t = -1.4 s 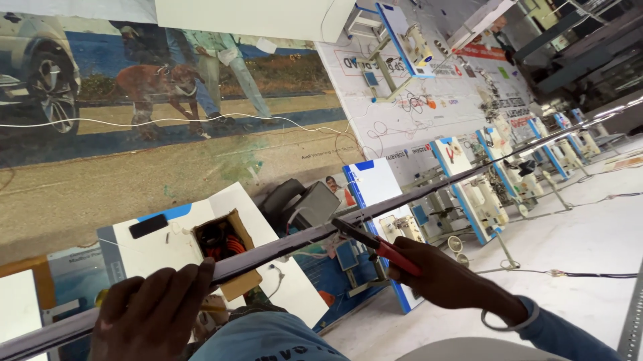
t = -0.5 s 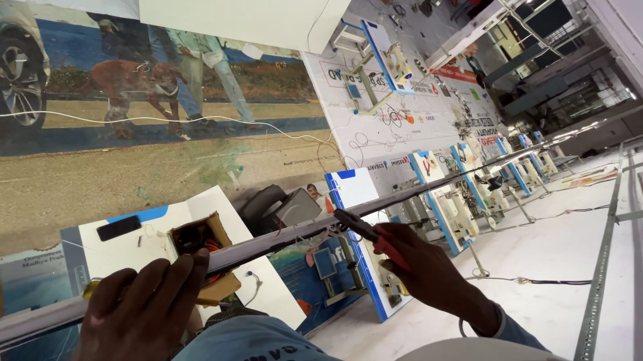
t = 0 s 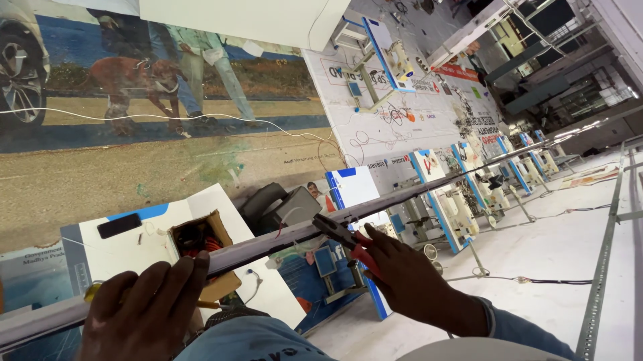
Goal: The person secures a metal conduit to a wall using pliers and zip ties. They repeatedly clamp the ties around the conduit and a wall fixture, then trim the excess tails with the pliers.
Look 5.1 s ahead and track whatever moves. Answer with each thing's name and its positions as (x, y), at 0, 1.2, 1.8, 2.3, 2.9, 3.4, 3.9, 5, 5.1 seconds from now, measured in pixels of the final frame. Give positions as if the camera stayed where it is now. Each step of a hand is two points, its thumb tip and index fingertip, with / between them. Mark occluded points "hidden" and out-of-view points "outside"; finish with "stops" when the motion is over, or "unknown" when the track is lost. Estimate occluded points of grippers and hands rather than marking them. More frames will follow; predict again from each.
red-handled pliers: (356, 247) (367, 250) (374, 239) (383, 237) (349, 245) (347, 250) (368, 255) (377, 250) (376, 255)
small yellow screwdriver: (203, 304) (199, 310) (196, 303) (187, 296) (173, 297) (161, 302) (166, 299) stops
left hand: (188, 289)/(194, 255) (186, 284)/(193, 257) (178, 288)/(188, 253) (175, 289)/(176, 265) (167, 291)/(166, 265) (156, 298)/(157, 269) (160, 295)/(164, 267) (163, 299)/(168, 265) (165, 298)/(168, 265)
right hand: (370, 275)/(363, 239) (371, 270)/(366, 274) (380, 264)/(377, 230) (374, 252)/(375, 232) (320, 254)/(325, 246) (322, 251)/(332, 244) (349, 250)/(366, 236) (384, 266)/(385, 238) (378, 274)/(379, 250)

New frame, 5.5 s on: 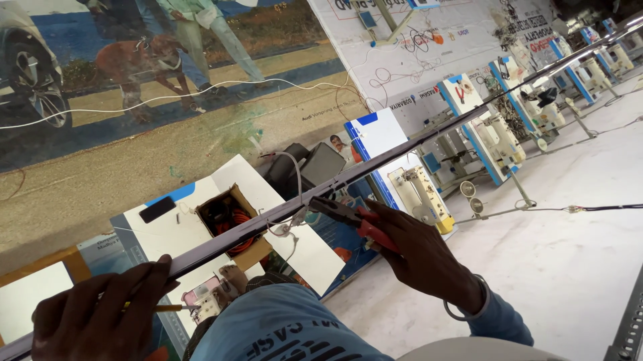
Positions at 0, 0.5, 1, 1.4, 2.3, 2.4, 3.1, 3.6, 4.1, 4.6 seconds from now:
red-handled pliers: (364, 225) (360, 218) (361, 219) (357, 234) (366, 233) (370, 226) (378, 191) (368, 182) (379, 177) (372, 183)
left hand: (156, 296)/(152, 272) (160, 292)/(154, 273) (161, 289)/(154, 272) (162, 290)/(154, 275) (159, 295)/(160, 274) (158, 294)/(161, 272) (163, 294)/(162, 273) (172, 296)/(167, 272) (164, 299)/(165, 273) (165, 299)/(165, 277)
right hand: (378, 246)/(365, 219) (386, 239)/(365, 209) (375, 246)/(360, 223) (364, 263)/(365, 261) (375, 256)/(367, 226) (383, 252)/(370, 217) (414, 187)/(363, 178) (391, 181)/(336, 181) (391, 203)/(333, 192) (393, 176)/(383, 155)

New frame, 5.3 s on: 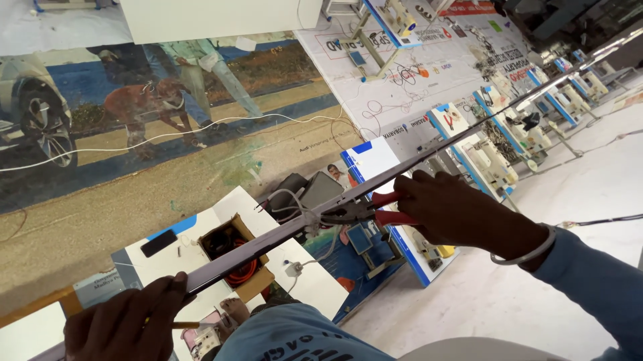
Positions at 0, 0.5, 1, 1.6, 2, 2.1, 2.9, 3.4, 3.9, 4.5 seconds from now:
red-handled pliers: (382, 208) (385, 212) (388, 200) (390, 184) (396, 213) (398, 215) (392, 202) (385, 197) (386, 189) (376, 189)
small yellow screwdriver: (179, 325) (182, 324) (179, 319) (184, 322) (187, 317) (191, 322) stops
left hand: (178, 301)/(173, 290) (178, 303)/(177, 286) (178, 304)/(176, 282) (175, 304)/(176, 283) (171, 295)/(182, 276) (176, 300)/(184, 280) (188, 302)/(182, 283) (174, 319)/(180, 287) (173, 325)/(178, 293) (170, 326)/(181, 293)
right hand: (402, 222)/(404, 210) (410, 230)/(413, 232) (414, 177)/(424, 166) (409, 174)/(430, 170) (415, 230)/(427, 225) (424, 231)/(435, 236) (416, 190)/(397, 168) (408, 167)/(379, 175) (408, 156)/(394, 155) (386, 145)/(365, 159)

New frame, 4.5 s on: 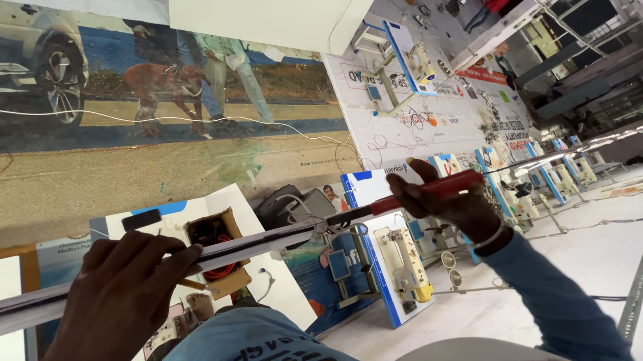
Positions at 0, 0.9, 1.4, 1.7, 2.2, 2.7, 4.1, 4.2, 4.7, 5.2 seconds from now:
red-handled pliers: (392, 203) (385, 222) (394, 241) (396, 218) (393, 216) (385, 213) (375, 279) (364, 277) (399, 245) (390, 230)
small yellow screwdriver: (188, 284) (179, 277) (183, 275) (181, 274) (182, 280) (180, 286) (187, 294) (182, 289) (169, 289) (169, 289)
left hand: (166, 283)/(185, 254) (170, 265)/(183, 245) (187, 259)/(192, 241) (177, 259)/(188, 241) (166, 274)/(184, 246) (160, 281)/(183, 252) (169, 279)/(187, 261) (168, 276)/(183, 259) (162, 266)/(174, 251) (158, 273)/(174, 253)
right hand: (410, 165)/(390, 171) (410, 235)/(412, 225) (401, 256)/(398, 247) (417, 214)/(415, 189) (412, 208)/(405, 186) (404, 203)/(395, 185) (391, 286)/(382, 310) (383, 293)/(375, 305) (415, 233)/(418, 215) (419, 220)/(412, 198)

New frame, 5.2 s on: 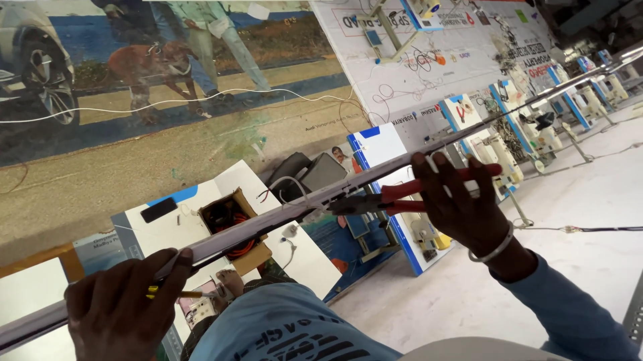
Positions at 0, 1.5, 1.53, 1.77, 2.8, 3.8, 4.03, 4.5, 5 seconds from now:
red-handled pliers: (397, 199) (401, 220) (401, 219) (399, 220) (399, 191) (385, 216) (388, 218) (392, 228) (391, 229)
small yellow screwdriver: (183, 294) (176, 299) (193, 300) (197, 292) (189, 310) (184, 312) (183, 316) (192, 315) (367, 306)
left hand: (168, 280)/(180, 259) (179, 280)/(191, 263) (179, 281)/(192, 265) (181, 279)/(192, 260) (176, 314)/(177, 283) (173, 304)/(181, 278) (167, 303)/(186, 281) (185, 306)/(196, 275) (362, 280)/(385, 248)
right hand: (427, 184)/(417, 162) (418, 234)/(438, 243) (413, 234)/(441, 251) (411, 234)/(423, 248) (431, 169)/(420, 149) (415, 229)/(431, 231) (419, 228)/(420, 221) (408, 228)/(420, 233) (412, 230)/(410, 223)

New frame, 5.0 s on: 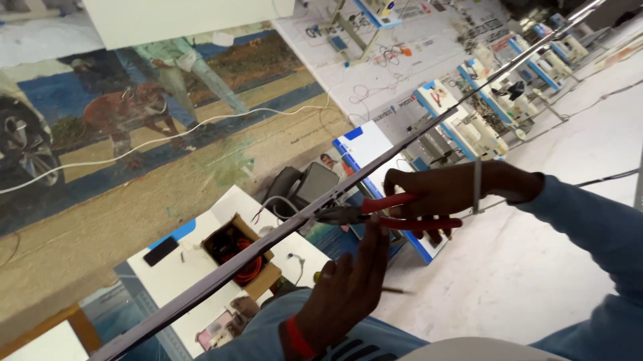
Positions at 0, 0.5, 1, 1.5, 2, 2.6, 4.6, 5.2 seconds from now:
red-handled pliers: (380, 214) (396, 212) (397, 199) (401, 191) (392, 196) (375, 206) (329, 271) (345, 274)
small yellow screwdriver: (372, 288) (396, 241) (398, 219) (389, 186) (383, 174) (253, 283) (255, 288) (261, 294)
left hand: (363, 265)/(377, 232) (380, 222)/(384, 189) (393, 226)/(385, 190) (393, 223)/(381, 182) (387, 225)/(377, 189) (234, 294)/(227, 264) (250, 274)/(242, 267) (254, 276)/(246, 268)
right hand: (399, 211)/(396, 205) (419, 194)/(402, 179) (438, 232)/(444, 214) (439, 167)/(415, 208) (407, 160)/(406, 202) (417, 188)/(416, 177) (350, 318)/(327, 325) (374, 297)/(336, 277)

